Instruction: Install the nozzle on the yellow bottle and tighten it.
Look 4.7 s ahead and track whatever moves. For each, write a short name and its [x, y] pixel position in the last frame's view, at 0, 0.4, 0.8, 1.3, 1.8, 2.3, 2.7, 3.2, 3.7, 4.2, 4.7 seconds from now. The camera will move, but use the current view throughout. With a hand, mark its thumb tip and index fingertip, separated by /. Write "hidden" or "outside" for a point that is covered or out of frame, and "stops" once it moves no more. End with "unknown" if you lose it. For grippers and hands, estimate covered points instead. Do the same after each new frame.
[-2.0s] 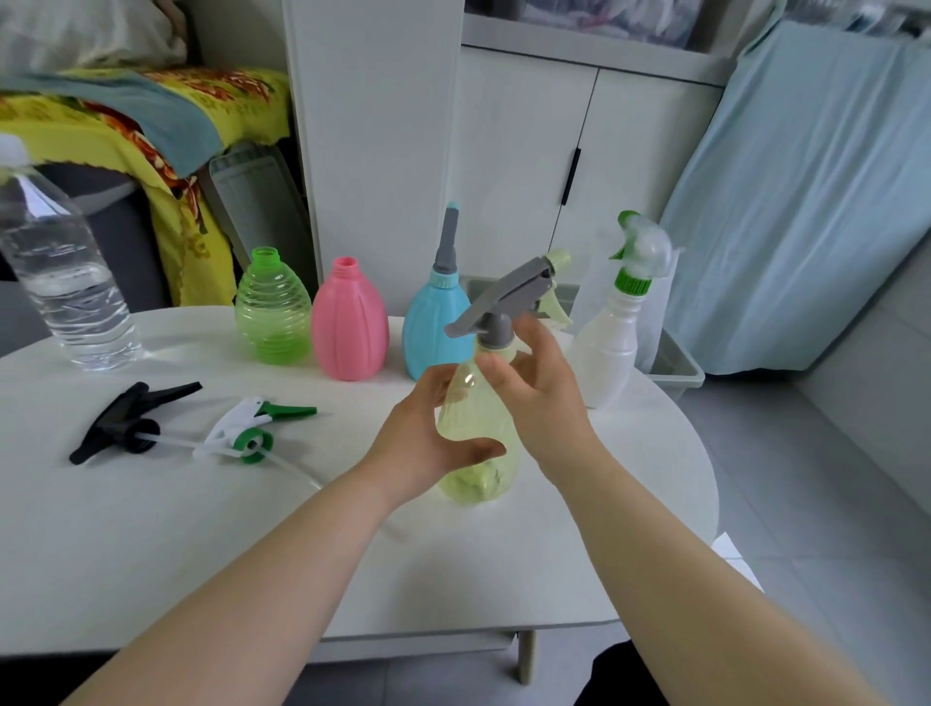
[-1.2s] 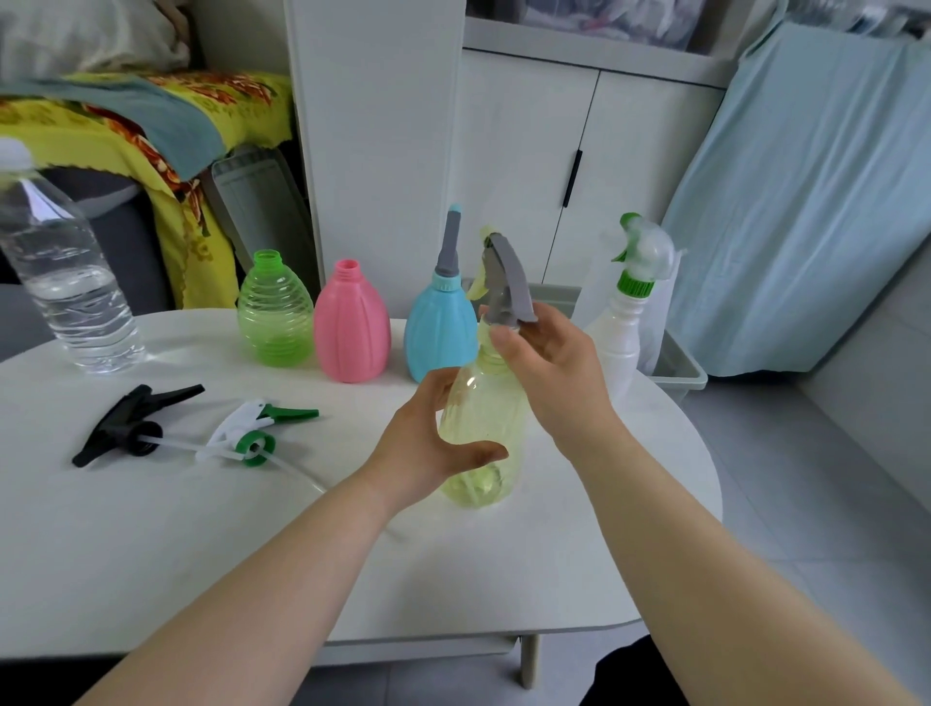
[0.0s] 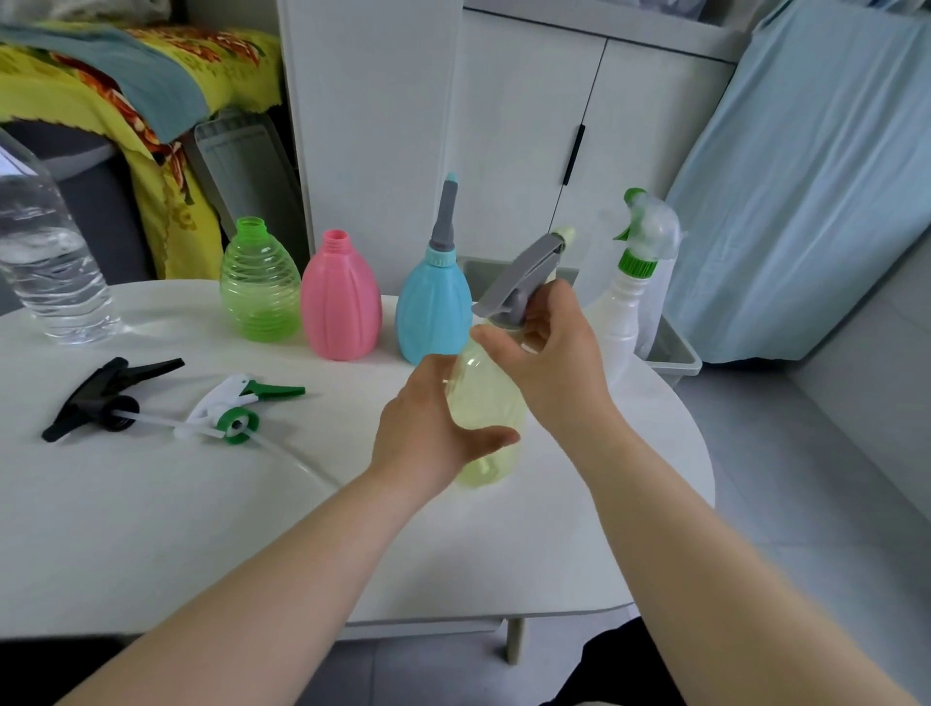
left hand: [518, 427]/[458, 358] [514, 431]/[460, 361] [509, 436]/[463, 363] [505, 434]/[467, 363] [506, 434]/[470, 362] [508, 433]/[468, 360] [503, 436]/[481, 357] [516, 437]/[476, 366] [501, 456]/[483, 374] [507, 456]/[483, 375] [516, 472]/[487, 374]
right hand: [467, 324]/[511, 310] [482, 328]/[508, 315] [476, 329]/[491, 308] [484, 333]/[489, 314] [493, 345]/[497, 303] [470, 326]/[489, 315] [462, 342]/[461, 316] [470, 350]/[471, 321] [494, 353]/[483, 320] [494, 343]/[497, 321] [478, 358]/[474, 346]

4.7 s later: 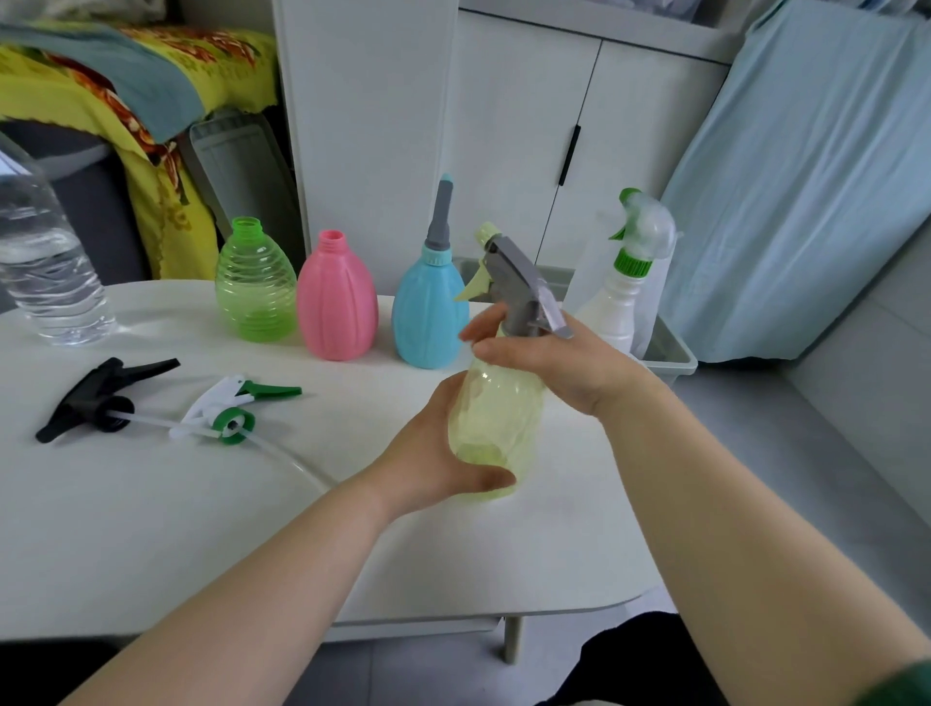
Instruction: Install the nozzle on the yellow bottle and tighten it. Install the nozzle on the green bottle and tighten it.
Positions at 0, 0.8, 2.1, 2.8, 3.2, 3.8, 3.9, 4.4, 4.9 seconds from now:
translucent yellow bottle: [495, 419] [492, 417] [518, 321] stops
gray and yellow spray nozzle: [518, 282] [521, 283] [548, 207] stops
white and green spray nozzle: [220, 406] [220, 406] [220, 406] [220, 406] [192, 402] [226, 392] [241, 389] [376, 255] [412, 263]
left hand: [512, 471]/[483, 373] [524, 478]/[488, 384] [469, 443]/[451, 399] [213, 430]/[236, 407] [129, 477]/[89, 419] [138, 476]/[112, 426] [136, 477]/[122, 432] [214, 285]/[200, 251] [288, 274]/[239, 224]
right hand: [474, 357]/[470, 345] [473, 347]/[485, 325] [520, 249]/[562, 232] [333, 367]/[343, 336] [192, 445]/[227, 397] [239, 411]/[249, 386] [266, 404]/[271, 373] [395, 304]/[381, 286] [426, 299]/[406, 294]

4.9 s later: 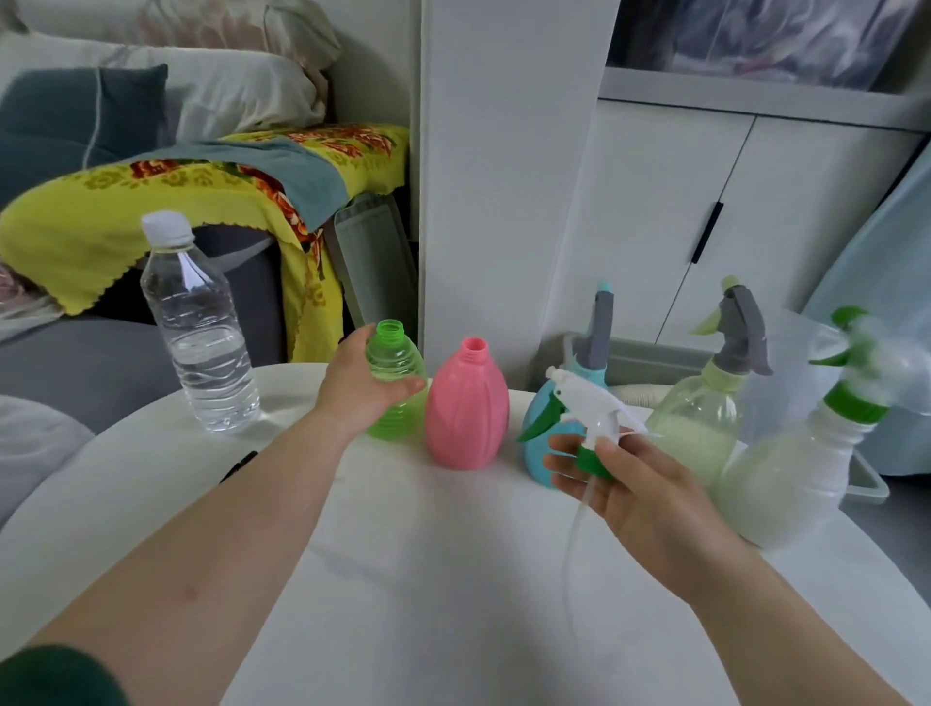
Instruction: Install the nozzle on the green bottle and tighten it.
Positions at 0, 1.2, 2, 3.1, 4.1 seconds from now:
ribbed green bottle: [393, 384] [483, 602] [483, 605] [472, 601] [471, 589]
white and green spray nozzle: [589, 410] [866, 370] [510, 480] [495, 516] [513, 497]
left hand: [423, 378]/[381, 324] [519, 647]/[481, 549] [521, 649]/[475, 549] [491, 655]/[451, 544] [493, 644]/[458, 549]
right hand: [590, 440]/[565, 431] [789, 357]/[782, 363] [487, 524]/[488, 519] [468, 548]/[457, 513] [449, 525]/[515, 514]

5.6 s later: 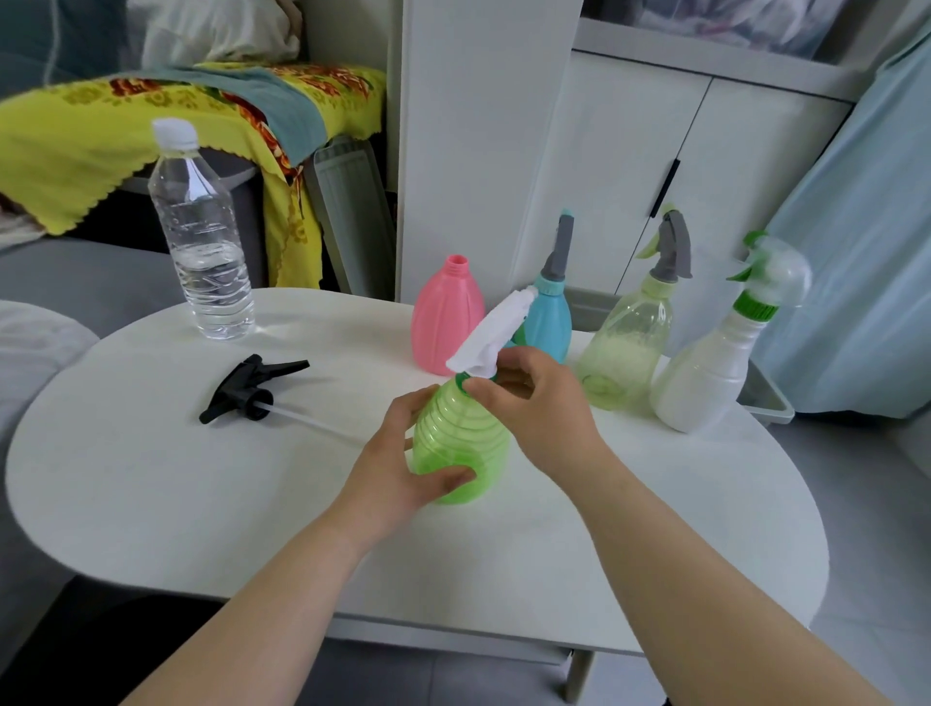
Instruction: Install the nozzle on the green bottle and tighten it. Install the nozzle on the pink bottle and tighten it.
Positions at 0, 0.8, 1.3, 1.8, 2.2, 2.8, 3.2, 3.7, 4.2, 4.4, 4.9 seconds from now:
ribbed green bottle: [460, 443] [468, 439] [471, 431] [471, 434] [489, 434] [360, 325] [357, 321] [362, 314] stops
white and green spray nozzle: [492, 336] [494, 338] [496, 332] [503, 334] [516, 329] [399, 219] [373, 228] stops
black spray nozzle: [243, 389] [243, 389] [243, 389] [243, 389] [243, 389] [243, 389] [243, 389] [243, 389] [238, 387] [258, 390] [425, 332]
left hand: [472, 472]/[444, 398] [484, 495]/[474, 400] [495, 483]/[452, 397] [499, 481]/[460, 410] [521, 476]/[434, 380] [256, 447]/[257, 423] [295, 455]/[290, 418] [293, 453]/[285, 412] [251, 460]/[247, 426] [252, 459]/[248, 425] [293, 464]/[294, 437]
right hand: [459, 378]/[478, 364] [451, 395]/[446, 363] [442, 368]/[450, 372] [456, 362]/[463, 376] [479, 377]/[495, 359] [362, 261]/[380, 258] [348, 264]/[369, 260] [347, 261]/[404, 236] [226, 405]/[250, 395] [261, 413]/[273, 402] [412, 363]/[406, 356]

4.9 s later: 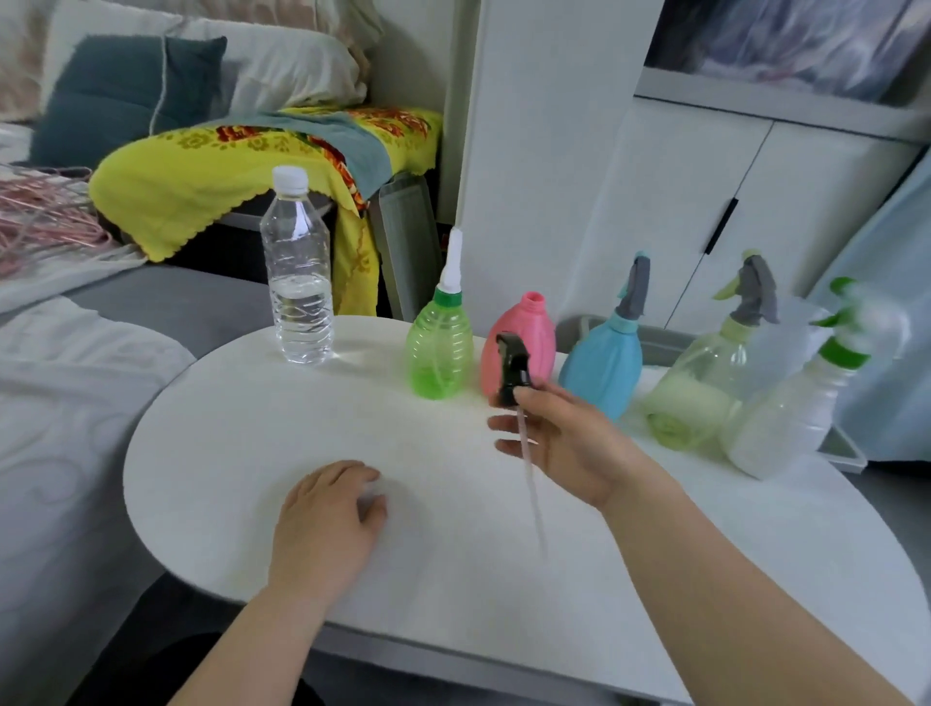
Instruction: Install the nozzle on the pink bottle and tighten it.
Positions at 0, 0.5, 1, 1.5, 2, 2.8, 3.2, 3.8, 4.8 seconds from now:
pink bottle: [525, 344] [525, 344] [517, 356] [537, 393] [545, 479] stops
black spray nozzle: [512, 368] [707, 464] [718, 464] [716, 463] [821, 409] [579, 361] [577, 368] [584, 375] [550, 367]
left hand: [376, 490]/[375, 463] [533, 371]/[524, 330] [540, 308]/[518, 294] [558, 340]/[552, 321] [588, 465]/[571, 405] [580, 476]/[543, 410] [579, 493]/[542, 409] [588, 506]/[558, 414] [572, 508]/[549, 420]
right hand: [504, 399]/[498, 391] [699, 474]/[693, 465] [708, 471]/[703, 462] [709, 469]/[704, 461] [808, 411]/[803, 404] [564, 410]/[560, 380] [540, 417]/[587, 397] [543, 412]/[558, 392] [550, 412]/[583, 398]

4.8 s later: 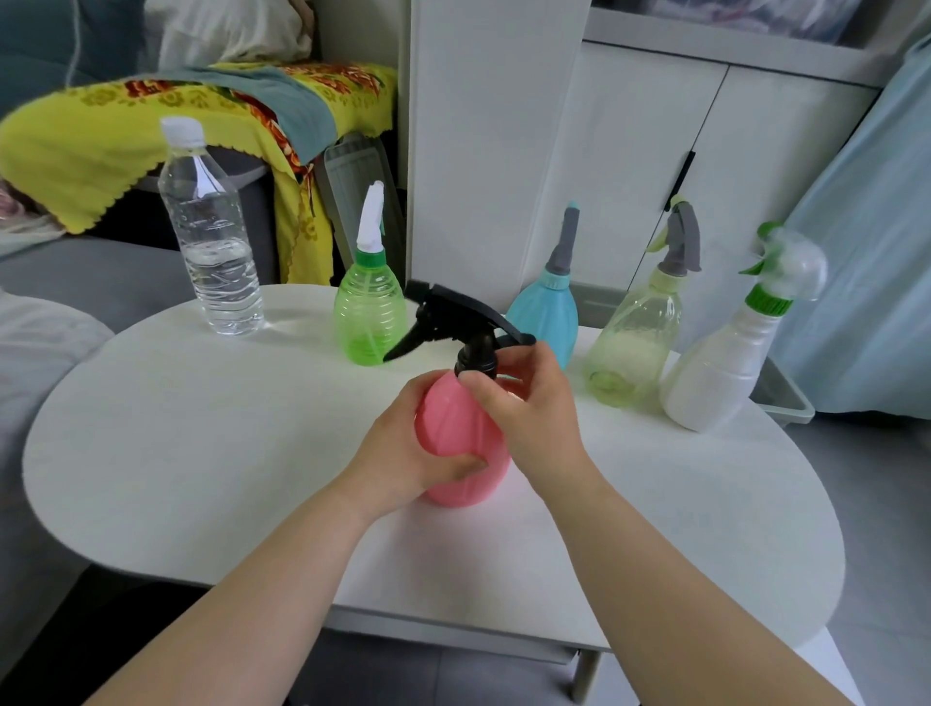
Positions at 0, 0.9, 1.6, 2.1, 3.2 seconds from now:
pink bottle: [463, 438] [461, 434] [468, 435] [483, 442] [476, 430]
black spray nozzle: [461, 323] [499, 327] [502, 324] [510, 327] [517, 329]
left hand: [482, 465]/[460, 377] [491, 461]/[458, 372] [490, 460]/[460, 376] [502, 495]/[473, 390] [516, 489]/[467, 394]
right hand: [457, 369]/[486, 352] [441, 365]/[478, 348] [447, 372]/[453, 357] [459, 392]/[459, 388] [457, 358]/[470, 364]

